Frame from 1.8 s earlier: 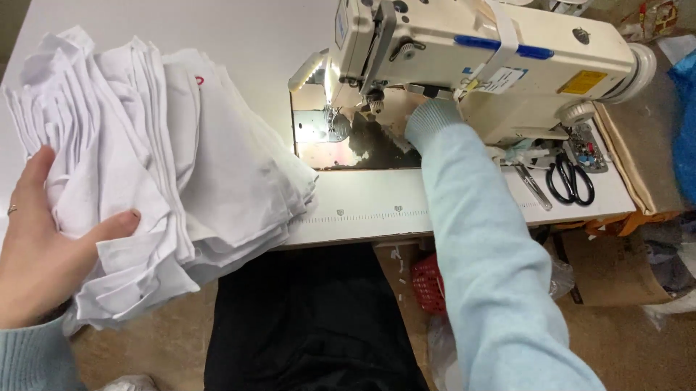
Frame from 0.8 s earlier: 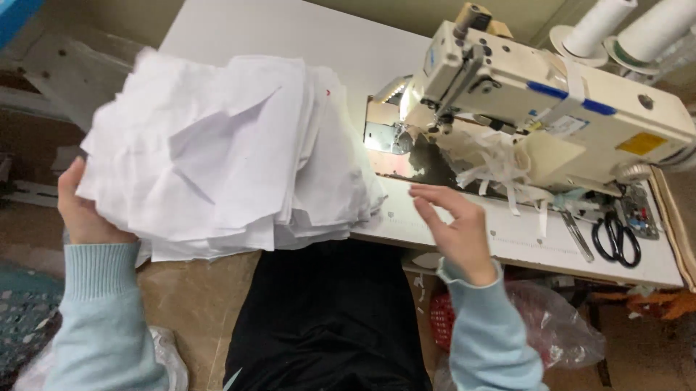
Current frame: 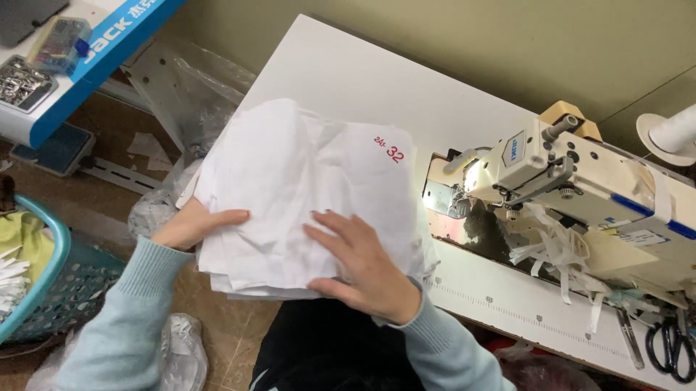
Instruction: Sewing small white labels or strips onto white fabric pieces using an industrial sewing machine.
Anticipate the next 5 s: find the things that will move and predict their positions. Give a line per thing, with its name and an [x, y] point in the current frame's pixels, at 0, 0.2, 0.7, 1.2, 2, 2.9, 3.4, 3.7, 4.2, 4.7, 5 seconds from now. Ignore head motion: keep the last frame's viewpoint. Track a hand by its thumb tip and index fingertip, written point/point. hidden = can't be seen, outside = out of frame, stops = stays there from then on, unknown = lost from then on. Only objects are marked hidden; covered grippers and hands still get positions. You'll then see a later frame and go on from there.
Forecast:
stack of white fabric pieces: [310, 206] [309, 189] [301, 144] [307, 132] [405, 134] stops
white cloth marked 32: [310, 195] [309, 186] [296, 146] [297, 140] [328, 158] [355, 163] [368, 174] [380, 171] [370, 171] stops
small white strip: hidden hidden hidden hidden hidden hidden hidden hidden [550, 251] [501, 233] [492, 256]
left hand: [248, 218]/[225, 178] [239, 193]/[229, 149] [310, 134]/[323, 108] [355, 100]/[358, 96] [389, 82]/[392, 79] [445, 220]/[453, 198] [409, 246]/[431, 230] [417, 266]/[425, 258] [556, 268]/[527, 257] [511, 232]/[486, 224] [470, 231]/[468, 223]
right hand: [310, 295]/[303, 235] [348, 304]/[350, 236] [305, 246]/[309, 211] [308, 237]/[320, 192] [421, 191]/[405, 192] [457, 219]/[460, 212] [530, 233]/[532, 222] [548, 224]/[553, 225] [557, 245]/[562, 241] [499, 273]/[499, 271] [514, 273]/[517, 272]

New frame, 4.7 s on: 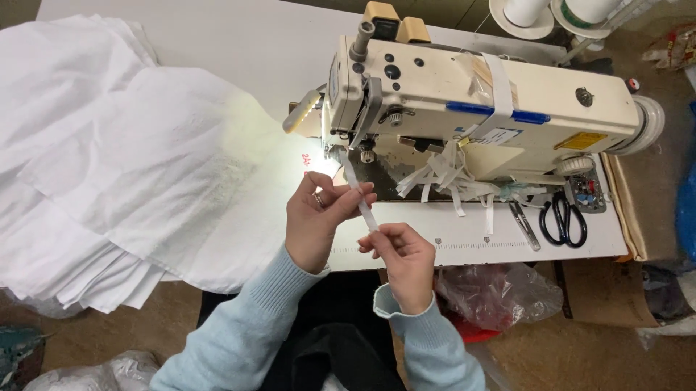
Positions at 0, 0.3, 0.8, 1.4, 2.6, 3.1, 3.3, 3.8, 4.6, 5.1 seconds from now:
white cloth marked 32: [179, 176] [179, 176] [179, 176] [179, 176] [179, 176] [179, 176] [185, 172] [172, 165] [173, 161] [174, 155]
small white strip: [358, 193] [362, 219] [352, 219] [368, 228] [358, 256] [356, 218] [351, 193] hidden hidden hidden
left hand: [360, 193]/[337, 190] [334, 197]/[335, 187] [344, 202]/[362, 200] [361, 227]/[365, 213] [354, 237]/[360, 244] [345, 208]/[347, 198] [324, 185]/[325, 181] [324, 185]/[324, 179] [321, 175]/[328, 162] [321, 173]/[326, 162]
right hand: [370, 236]/[371, 231] [378, 234]/[381, 231] [347, 258]/[346, 258] [363, 216]/[369, 217] [359, 244]/[361, 232] [356, 207]/[352, 206] [348, 188]/[349, 187] [337, 172]/[335, 169] [337, 173]/[333, 163] [341, 168]/[331, 159]

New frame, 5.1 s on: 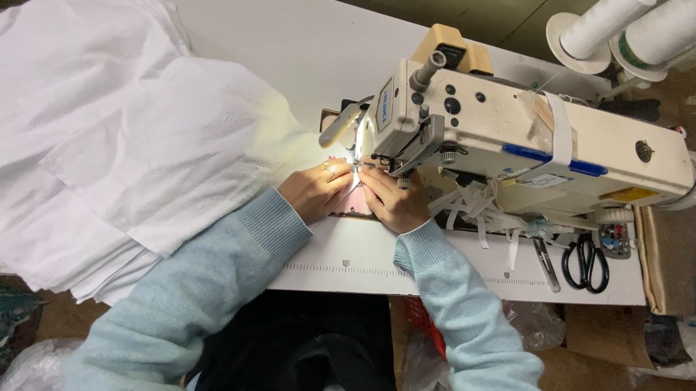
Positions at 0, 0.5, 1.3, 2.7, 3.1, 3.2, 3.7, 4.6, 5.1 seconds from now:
white cloth marked 32: [196, 155] [200, 156] [189, 160] [213, 90] outside outside [256, 39] [256, 45] [256, 45]
white cloth marked 31: hidden hidden hidden [121, 168] [121, 168] [121, 168] [121, 168] [59, 212] [202, 230]
small white strip: hidden hidden hidden hidden hidden outside [376, 11] stops
left hand: [344, 188]/[351, 177] [346, 187]/[351, 176] [342, 190]/[350, 178] outside outside outside [127, 14]/[130, 2] [134, 89]/[137, 89] [274, 119]/[277, 108]
right hand: [367, 188]/[357, 177] [376, 173]/[361, 170] [390, 165]/[365, 174] [335, 90]/[329, 95] outside outside [282, 125]/[287, 120] [211, 177]/[219, 176] [344, 198]/[348, 186]

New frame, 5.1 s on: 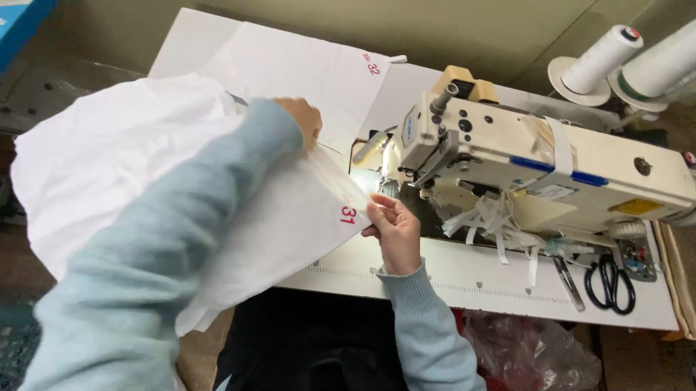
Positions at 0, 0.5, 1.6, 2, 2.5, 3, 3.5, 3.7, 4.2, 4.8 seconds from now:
white cloth marked 31: [256, 223] [272, 188] [275, 204] stops
small white strip: hidden hidden hidden [421, 260] [405, 269] [404, 278] [404, 272] [398, 276] [389, 296] [394, 260]
left hand: [311, 142]/[314, 133] [366, 218]/[368, 199] [393, 267]/[401, 252] [408, 250]/[420, 241] [402, 259]/[384, 208] [397, 271]/[395, 223] [392, 277]/[397, 222] [390, 275]/[376, 208] [395, 274]/[378, 211] [389, 238]/[378, 202]
right hand: [371, 206]/[374, 197] [386, 198]/[389, 197] [463, 193]/[471, 211] [427, 279]/[425, 279] [403, 264]/[403, 266] [400, 264]/[404, 273] [401, 274]/[407, 261] [399, 276]/[405, 271] [410, 286]/[403, 282] [394, 242]/[393, 242]

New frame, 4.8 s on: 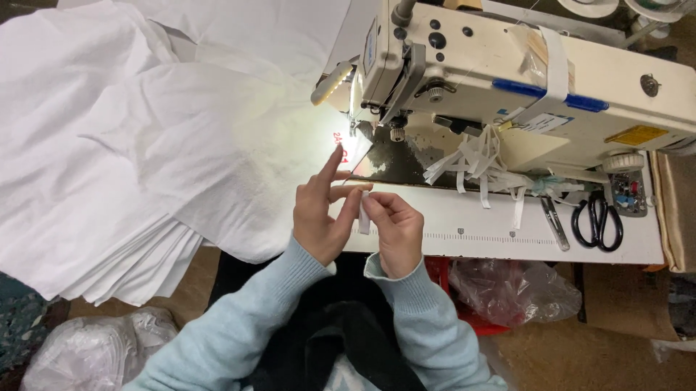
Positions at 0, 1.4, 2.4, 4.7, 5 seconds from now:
white cloth marked 31: [217, 155] [206, 136] [211, 129] outside outside
small white strip: [364, 213] hidden hidden hidden outside
left hand: [357, 190]/[340, 149] [342, 153]/[353, 138] [345, 142]/[345, 132] unknown
right hand: [364, 193]/[365, 194] [359, 150]/[355, 138] [384, 113]/[372, 124] outside [294, 84]/[295, 69]

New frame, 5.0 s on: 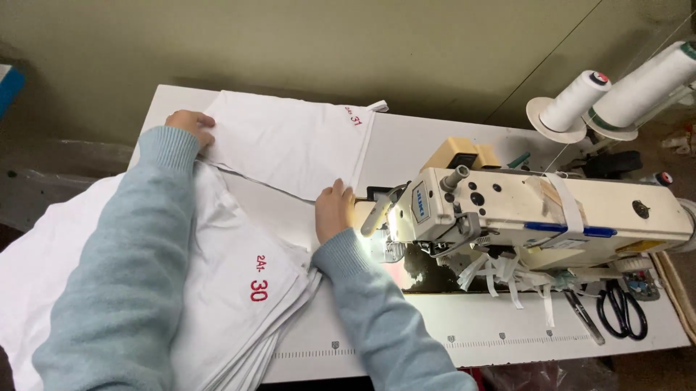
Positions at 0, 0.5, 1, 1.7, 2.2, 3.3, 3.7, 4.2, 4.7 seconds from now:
white cloth marked 30: [212, 272] [212, 272] [180, 331] [266, 271] [301, 267] [306, 286] stops
small white strip: hidden hidden hidden hidden hidden [428, 343] [437, 354] [447, 356] [451, 364]
left hand: [209, 140]/[212, 123] [234, 177]/[243, 163] [219, 216]/[220, 207] [348, 215]/[352, 205] [390, 279]/[389, 252] [426, 332]/[405, 332] [434, 330]/[411, 328] [444, 346]/[426, 341] [448, 358]/[440, 352]
right hand: [332, 206]/[332, 193] [293, 254]/[300, 244] [281, 285]/[294, 282] [396, 267]/[398, 262] [438, 241]/[450, 232] outside [457, 378]/[457, 368] [456, 347]/[480, 324] [453, 358]/[475, 326]

